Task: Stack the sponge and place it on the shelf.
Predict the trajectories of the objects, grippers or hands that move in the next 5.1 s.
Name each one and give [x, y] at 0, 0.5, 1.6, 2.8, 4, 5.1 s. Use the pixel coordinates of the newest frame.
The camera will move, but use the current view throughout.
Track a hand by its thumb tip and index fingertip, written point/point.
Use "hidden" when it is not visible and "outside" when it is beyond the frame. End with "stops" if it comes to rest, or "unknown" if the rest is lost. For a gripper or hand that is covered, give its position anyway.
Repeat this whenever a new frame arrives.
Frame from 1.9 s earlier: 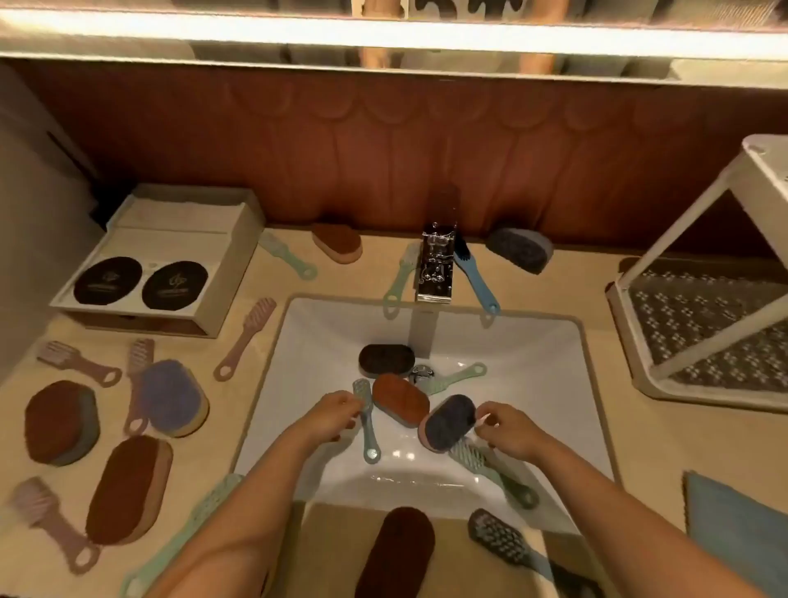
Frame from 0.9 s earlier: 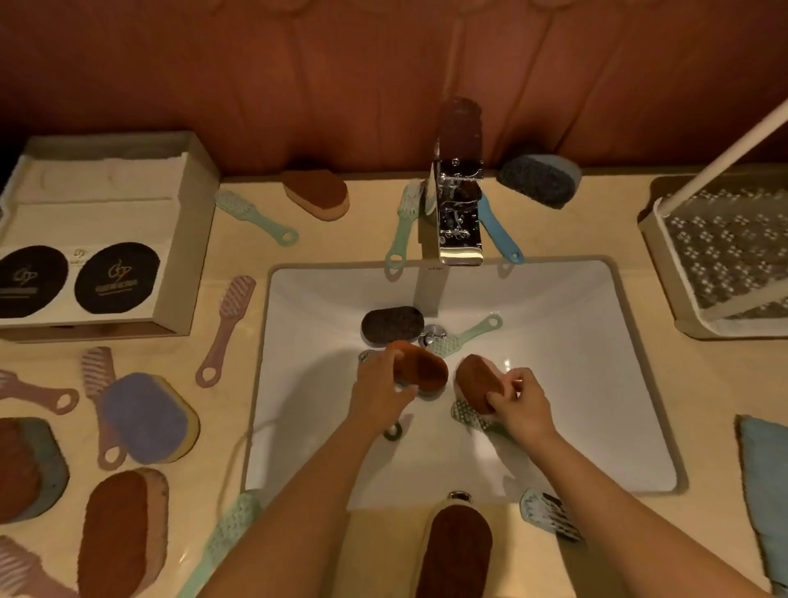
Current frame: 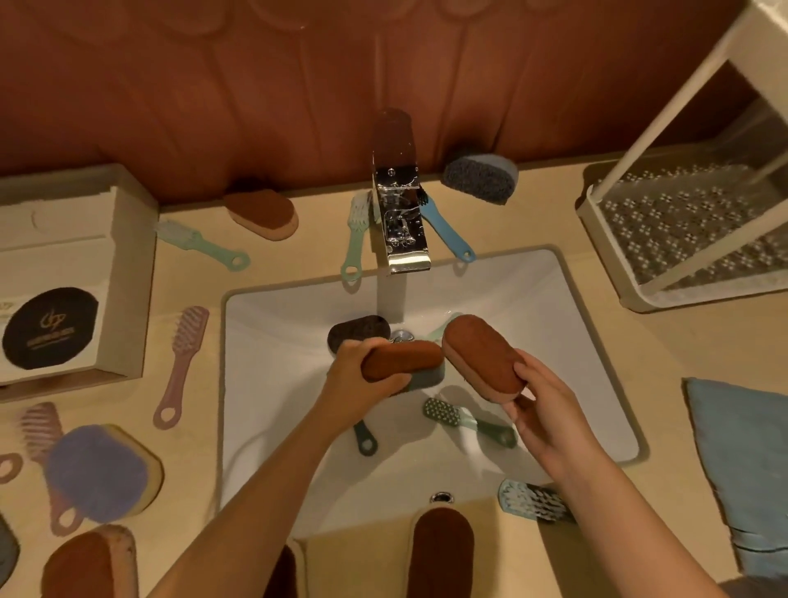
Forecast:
pink sponge with brown pad: [483, 358] [466, 366] [521, 375] outside [764, 51] outside
blue sponge with brown pad: [404, 365] [444, 413] hidden outside outside outside
left hand: [409, 373]/[395, 337] [447, 412]/[423, 351] [473, 328]/[494, 324] outside outside [715, 97]/[693, 96]
right hand: [514, 365]/[503, 350] [508, 346]/[481, 344] [579, 386]/[563, 325] outside outside outside

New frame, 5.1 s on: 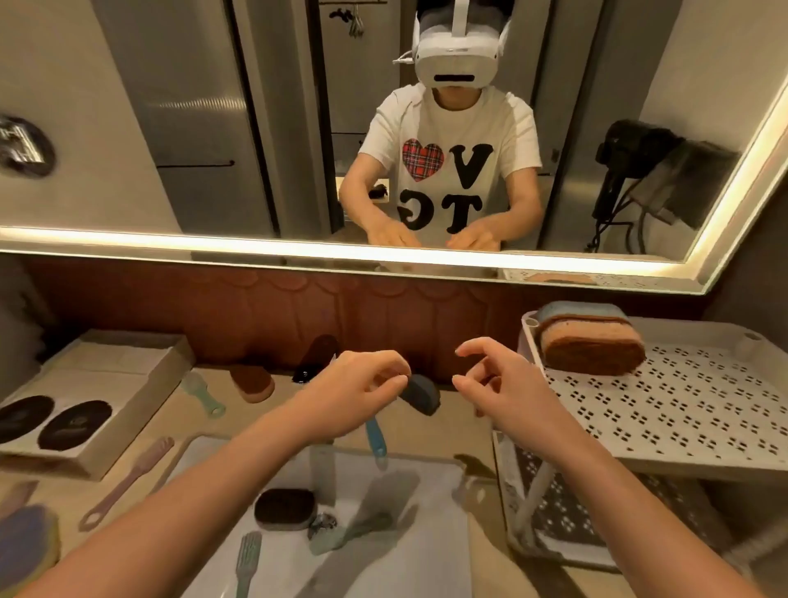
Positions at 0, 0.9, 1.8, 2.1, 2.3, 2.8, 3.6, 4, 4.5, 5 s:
pink sponge with brown pad: [252, 382] [252, 382] [246, 386] [244, 384] [247, 383] [209, 424] [194, 489] [190, 501] [195, 495] [239, 459]
blue sponge with brown pad: [420, 393] [402, 391] [399, 411] [393, 416] [393, 415] [392, 422] [257, 490] [244, 501] [215, 544] [250, 502]
left hand: [406, 375]/[415, 371] [229, 406]/[224, 421] [262, 380]/[226, 385] [253, 381]/[227, 382] [252, 376]/[234, 385] [217, 403]/[224, 404] [202, 458]/[242, 457] [207, 484]/[245, 471] [187, 535]/[239, 486] [220, 439]/[234, 428]
right hand: [448, 373]/[449, 352] [388, 409]/[402, 383] [390, 418]/[397, 401] [378, 423]/[389, 409] [375, 416]/[389, 403] [366, 423]/[397, 384] [230, 453]/[249, 430] [216, 466]/[229, 448] [177, 489]/[203, 448] [241, 453]/[253, 447]

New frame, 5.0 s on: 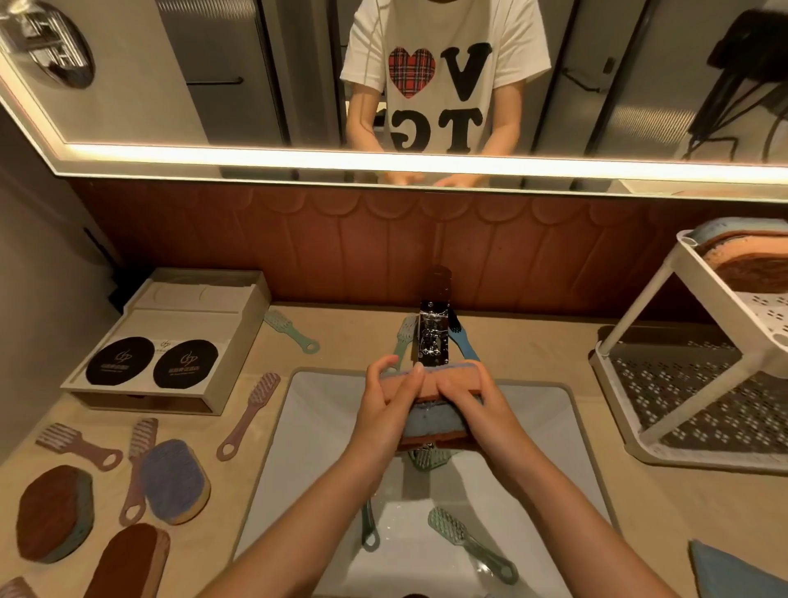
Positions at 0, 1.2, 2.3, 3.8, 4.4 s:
pink sponge with brown pad: [430, 383] [551, 376] outside outside outside
blue sponge with brown pad: [435, 423] [556, 414] outside outside outside
left hand: [423, 363]/[409, 354] [561, 346]/[535, 380] outside outside [530, 392]/[517, 376]
right hand: [435, 377]/[437, 371] [560, 352]/[542, 365] outside outside [612, 387]/[613, 382]

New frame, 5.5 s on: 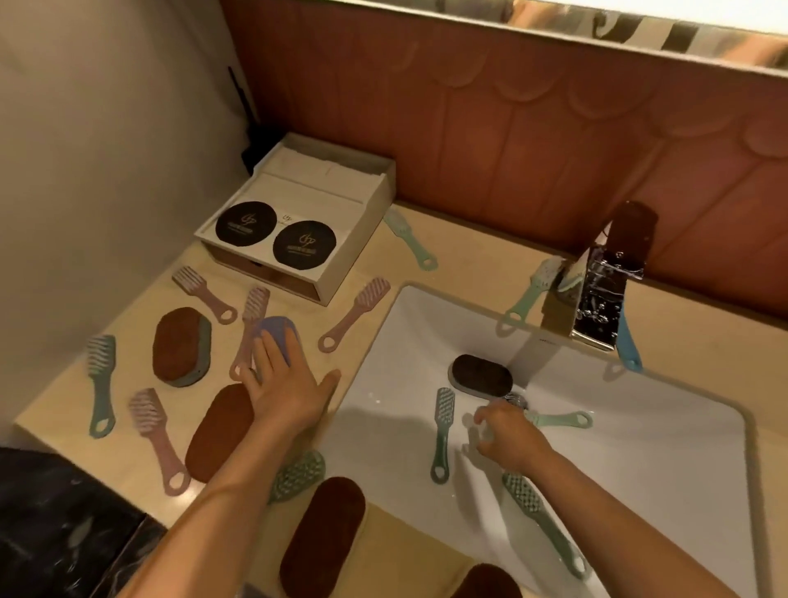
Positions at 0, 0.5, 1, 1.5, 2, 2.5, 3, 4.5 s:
blue sponge with brown pad: [480, 376] [462, 370] [458, 365] [481, 385] [497, 406] [497, 412] [494, 421] outside
yellow sponge with purple and brown sides: [278, 342] [278, 342] [278, 342] [281, 345] [334, 363] [441, 405] [447, 408] outside
left hand: [335, 362]/[284, 323] [330, 360]/[287, 322] [325, 361]/[288, 323] [304, 355]/[265, 324] [339, 351]/[338, 351] [435, 396]/[475, 396] [490, 412]/[482, 386] outside
right hand: [473, 441]/[474, 416] [472, 390]/[470, 348] [462, 379]/[474, 344] [507, 369]/[475, 373] [509, 383]/[498, 375] [519, 392]/[492, 382] [515, 392]/[490, 393] outside

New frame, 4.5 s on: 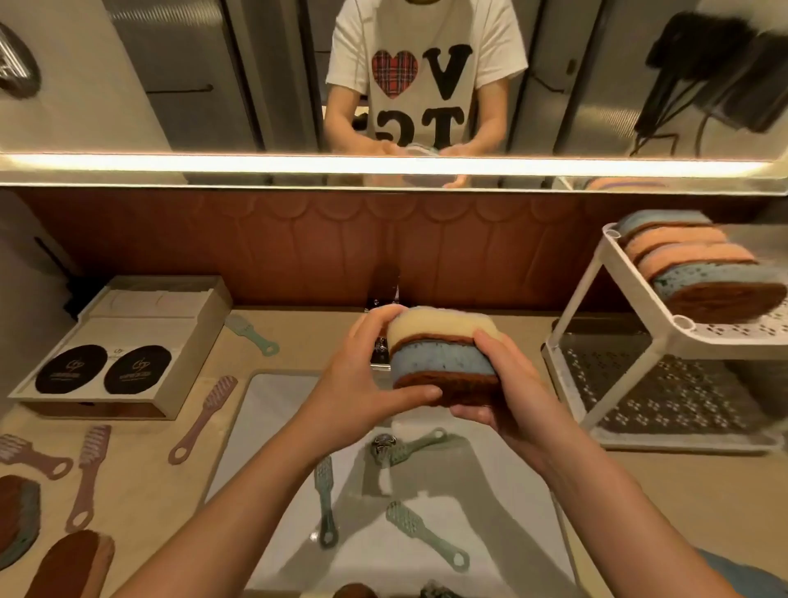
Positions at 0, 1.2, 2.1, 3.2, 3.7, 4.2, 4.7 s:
blue sponge with brown pad: [446, 372] outside [730, 254] [769, 246] stops
yellow sponge with purple and brown sides: [441, 328] outside [726, 224] [748, 218] stops
yellow sponge with purple and brown sides: [355, 591] [355, 591] [355, 591] [355, 591] [355, 591] [355, 591] outside
left hand: [449, 391]/[419, 310] [762, 252]/[729, 212] [761, 257]/[726, 212] [747, 239]/[714, 272] [471, 350]/[473, 352] [243, 487]/[246, 480] outside/[182, 583]
right hand: [472, 332]/[458, 329] outside [771, 208]/[772, 228] [749, 208]/[744, 213] [530, 344]/[530, 349] [373, 482]/[376, 489] outside/[353, 577]

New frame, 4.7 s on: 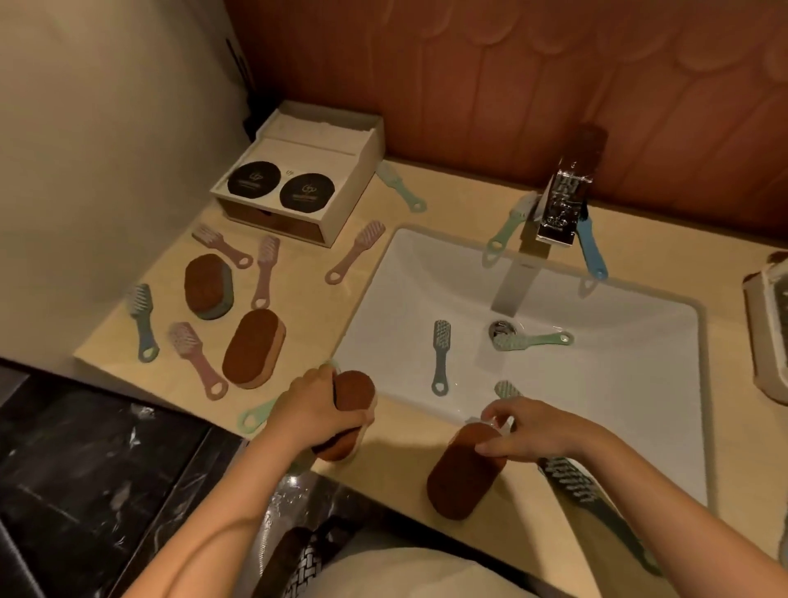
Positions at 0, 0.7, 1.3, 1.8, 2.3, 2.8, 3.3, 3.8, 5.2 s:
yellow sponge with purple and brown sides: [345, 414] [387, 377] [472, 345] [485, 346] [511, 316] [556, 279] [636, 257] hidden outside
yellow sponge with purple and brown sides: [465, 470] [494, 401] [519, 345] [528, 347] [524, 357] [560, 317] [678, 314] outside outside
left hand: [373, 411]/[338, 372] [402, 359]/[378, 341] [483, 319]/[484, 315] [505, 331]/[498, 308] [524, 353]/[528, 299] [543, 259]/[532, 259] [630, 240]/[639, 281] outside/[758, 266] outside
right hand: [473, 445]/[477, 420] [502, 372]/[498, 350] [537, 305]/[518, 296] [554, 311]/[531, 304] [519, 301]/[512, 271] [571, 275]/[564, 270] [639, 232]/[610, 286] [733, 236]/[729, 266] outside

